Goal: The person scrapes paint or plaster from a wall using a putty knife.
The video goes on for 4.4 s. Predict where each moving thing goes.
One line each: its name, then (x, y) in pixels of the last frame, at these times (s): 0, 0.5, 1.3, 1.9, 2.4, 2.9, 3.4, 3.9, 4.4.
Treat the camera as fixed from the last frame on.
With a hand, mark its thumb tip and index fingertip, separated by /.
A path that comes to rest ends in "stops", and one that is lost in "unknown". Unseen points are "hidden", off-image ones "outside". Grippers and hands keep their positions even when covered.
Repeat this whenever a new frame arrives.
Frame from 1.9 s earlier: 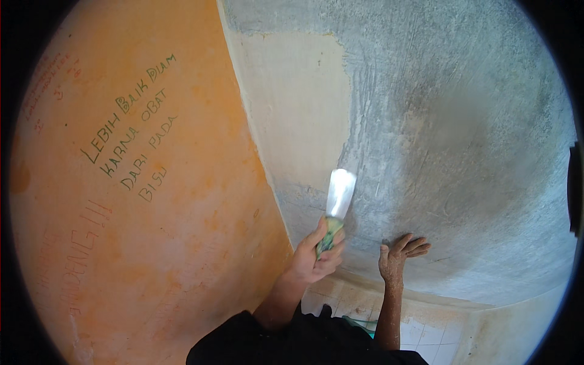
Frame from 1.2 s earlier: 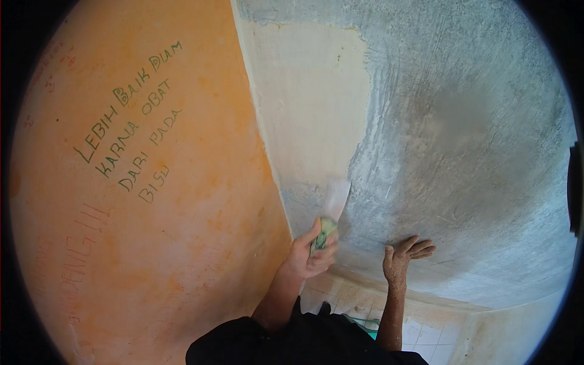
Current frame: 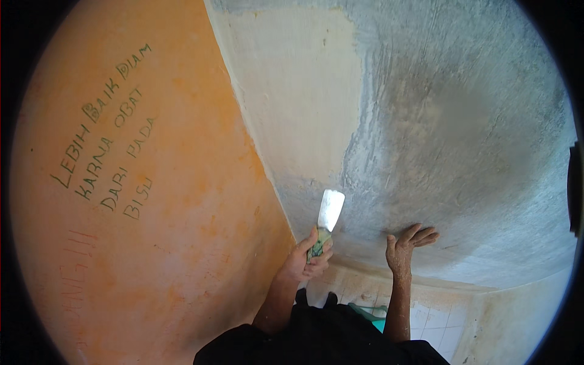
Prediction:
putty knife with green handle: (325, 227) (329, 232) (335, 238) (354, 238) (352, 214) (367, 231) (344, 242) (335, 242) (333, 242)
left hand: (312, 227)/(324, 248) (318, 233)/(330, 253) (325, 235)/(336, 254) (346, 244)/(356, 262) (344, 221)/(360, 239) (358, 240)/(356, 236) (292, 172)/(275, 141) (292, 175)/(272, 140) (291, 175)/(270, 140)
right hand: (388, 234)/(419, 224) (389, 236)/(423, 225) (390, 236)/(422, 225) (390, 235)/(423, 221) (390, 243)/(417, 221) (350, 256)/(351, 242) (340, 248)/(335, 256) (329, 247)/(327, 258) (331, 245)/(327, 257)

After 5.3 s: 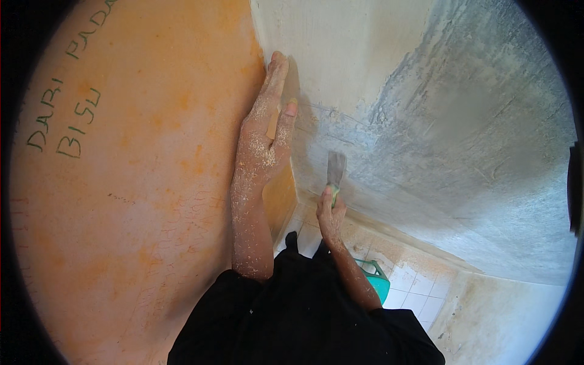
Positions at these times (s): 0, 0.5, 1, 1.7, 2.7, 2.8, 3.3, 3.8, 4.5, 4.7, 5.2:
putty knife with green handle: (334, 183) (336, 185) (335, 187) (337, 182) (346, 174) (342, 182) (339, 183) (345, 173) (343, 181) (346, 186) (343, 187)
right hand: (329, 191)/(325, 201) (331, 191)/(326, 203) (331, 191)/(326, 204) (328, 191)/(325, 204) (337, 188)/(331, 201) (335, 189)/(331, 201) (332, 192)/(327, 205) (337, 187)/(329, 199) (335, 189)/(330, 203) (340, 188)/(334, 202) (335, 193)/(329, 207)

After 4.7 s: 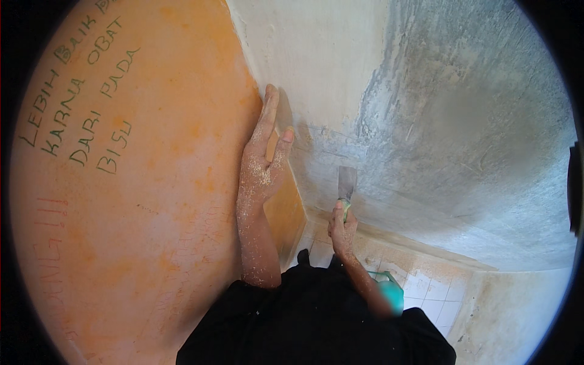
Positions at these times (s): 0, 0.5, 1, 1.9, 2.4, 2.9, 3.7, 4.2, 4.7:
putty knife with green handle: (345, 197) (342, 199) (351, 193) (360, 195) (359, 190) (367, 193) (363, 192) (343, 175) (343, 178)
left hand: (293, 129)/(274, 94) (287, 130)/(269, 95) (285, 131)/(268, 97) (287, 131)/(268, 95) (287, 131)/(269, 96) (286, 135)/(271, 100) (281, 143)/(280, 134) (311, 195)/(306, 193) (310, 192)/(305, 189)
right hand: (339, 200)/(334, 214) (335, 205)/(331, 219) (346, 198)/(339, 213) (352, 204)/(349, 218) (353, 198)/(349, 213) (359, 201)/(356, 215) (352, 195)/(352, 204) (335, 186)/(336, 197) (339, 192)/(339, 205)

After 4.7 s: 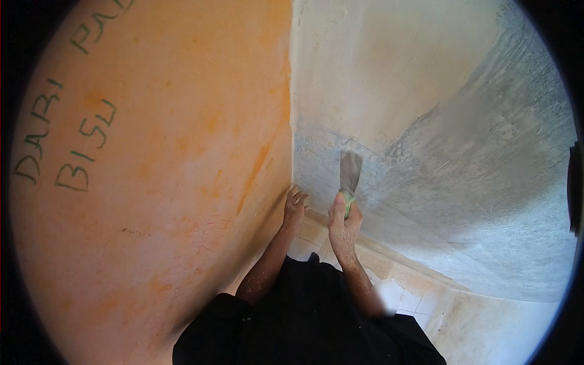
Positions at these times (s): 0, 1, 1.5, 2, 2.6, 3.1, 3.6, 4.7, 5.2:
putty knife with green handle: (348, 187) (342, 209) (335, 207) (338, 198) (331, 204) (339, 196) (348, 194) (330, 208) (331, 208)
right hand: (342, 201)/(338, 214) (336, 212)/(330, 223) (326, 214)/(323, 225) (329, 208)/(322, 221) (326, 207)/(321, 219) (331, 207)/(324, 221) (338, 204)/(332, 217) (321, 213)/(316, 224) (324, 211)/(318, 222)

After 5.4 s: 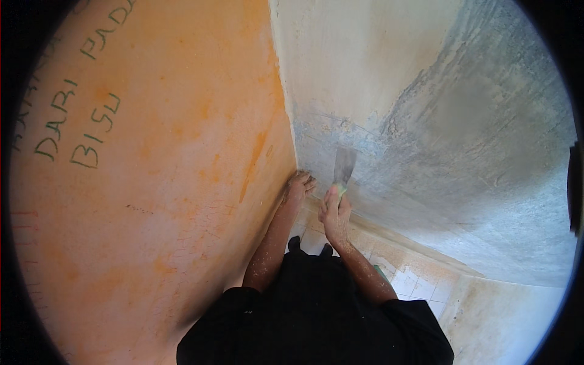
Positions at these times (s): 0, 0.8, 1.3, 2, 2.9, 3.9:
putty knife with green handle: (340, 181) (344, 193) (355, 191) (392, 195) (402, 193) (354, 211)
left hand: (306, 174)/(309, 173) (304, 169)/(310, 166) (299, 166)/(310, 163) stops
right hand: (331, 194)/(326, 206) (342, 200)/(333, 213) (350, 199)/(342, 214) (395, 207)/(382, 213) (404, 204)/(407, 195) (354, 212)/(349, 220)

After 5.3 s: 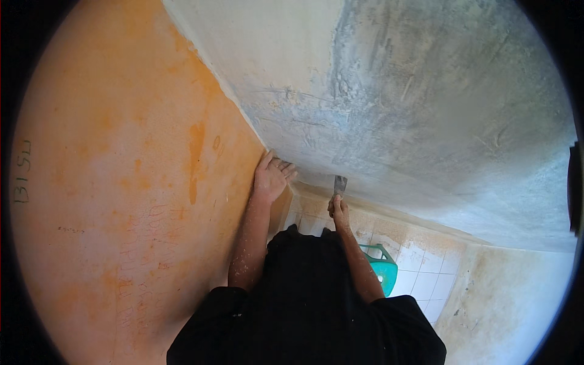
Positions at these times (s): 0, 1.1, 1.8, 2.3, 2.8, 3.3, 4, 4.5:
putty knife with green handle: (338, 193) (345, 183) (332, 185) (312, 170) (301, 166) (301, 170) (304, 160) (302, 163)
left hand: (271, 152)/(287, 156) (267, 151)/(285, 153) (281, 155)/(293, 155) (322, 186)/(307, 168) (308, 181)/(300, 167) (306, 182)/(300, 167) (310, 172)/(301, 155) (308, 175)/(298, 158)
right hand: (340, 197)/(334, 207) (341, 188)/(335, 199) (328, 186)/(325, 198) (311, 182)/(316, 175) (436, 174)/(458, 160) (440, 164)/(471, 157) stops

